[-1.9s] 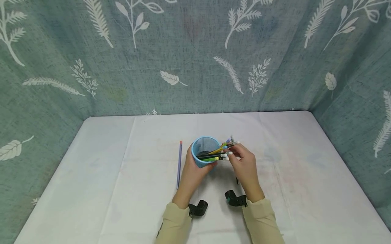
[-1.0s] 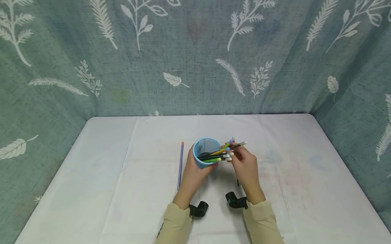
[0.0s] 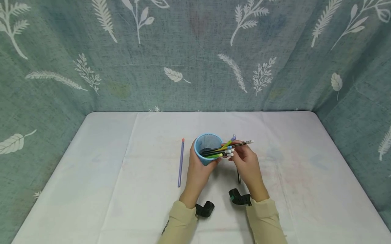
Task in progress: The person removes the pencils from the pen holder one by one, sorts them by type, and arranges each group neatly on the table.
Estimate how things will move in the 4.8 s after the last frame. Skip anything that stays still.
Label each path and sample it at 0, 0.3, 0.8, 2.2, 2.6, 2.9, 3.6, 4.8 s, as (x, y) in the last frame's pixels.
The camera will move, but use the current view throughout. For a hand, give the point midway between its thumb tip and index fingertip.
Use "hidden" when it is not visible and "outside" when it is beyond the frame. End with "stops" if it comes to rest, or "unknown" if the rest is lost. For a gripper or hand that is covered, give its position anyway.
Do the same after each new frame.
black striped pencil: (229, 147) (235, 145) (247, 143) (263, 140) (264, 142) (260, 144) (253, 151) (248, 158)
right hand: (222, 145) (227, 144) (240, 140) (257, 138) (260, 135) (256, 136) (244, 144) (237, 151)

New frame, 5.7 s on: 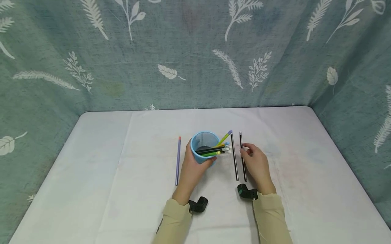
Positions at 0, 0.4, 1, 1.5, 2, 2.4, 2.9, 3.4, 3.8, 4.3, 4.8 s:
left hand: (198, 147) (197, 147) (198, 147) (198, 147) (198, 146) (198, 146) (197, 147) (198, 150) (199, 154) (192, 156) (192, 154)
right hand: (234, 146) (231, 144) (229, 144) (223, 144) (213, 145) (209, 147) (205, 147) stops

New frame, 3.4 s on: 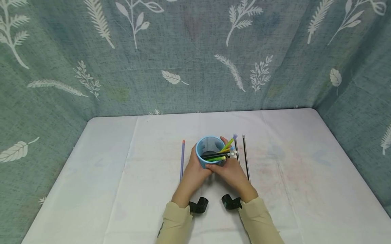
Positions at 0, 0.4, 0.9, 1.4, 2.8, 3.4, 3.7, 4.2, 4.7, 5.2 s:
green pencil: (216, 159) (216, 163) (216, 163) (216, 163) (214, 160) (213, 158) (212, 158) (212, 154) (210, 151) (205, 151)
left hand: (201, 152) (202, 156) (195, 159) (195, 157) (210, 159) (208, 157) (207, 157) (206, 154) (204, 151) (197, 147)

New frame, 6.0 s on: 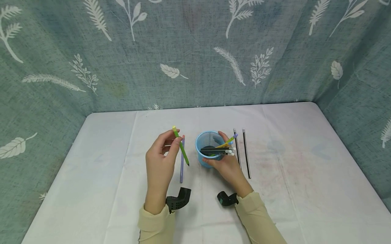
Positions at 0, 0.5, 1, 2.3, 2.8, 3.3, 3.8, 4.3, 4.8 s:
green pencil: (181, 146) (173, 149) (170, 155) (176, 157) (176, 158) stops
left hand: (172, 135) (162, 136) (162, 142) (171, 152) (171, 151) (171, 148) (172, 145) (187, 141) (196, 144)

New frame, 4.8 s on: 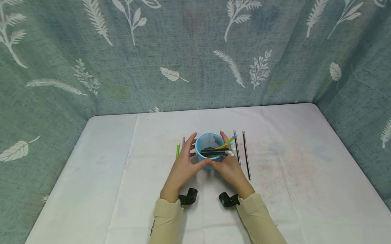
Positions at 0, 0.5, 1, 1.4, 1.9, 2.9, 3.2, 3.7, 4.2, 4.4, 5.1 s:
right hand: (206, 145) (205, 146) (208, 147) (210, 147) (223, 141) (219, 149) (214, 151) (215, 149) stops

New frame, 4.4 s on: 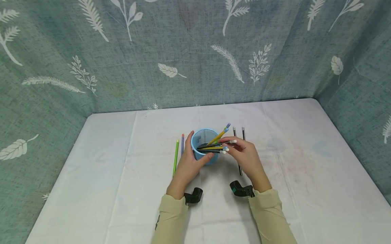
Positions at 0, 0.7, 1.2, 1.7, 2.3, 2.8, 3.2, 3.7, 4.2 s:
black striped pencil: (219, 144) (217, 145) (220, 142) (223, 140) (228, 139) (233, 136) (238, 134) (251, 133) (256, 132)
right hand: (215, 144) (212, 145) (217, 142) (221, 138) (227, 134) (231, 132) (237, 131) (250, 127) (253, 125)

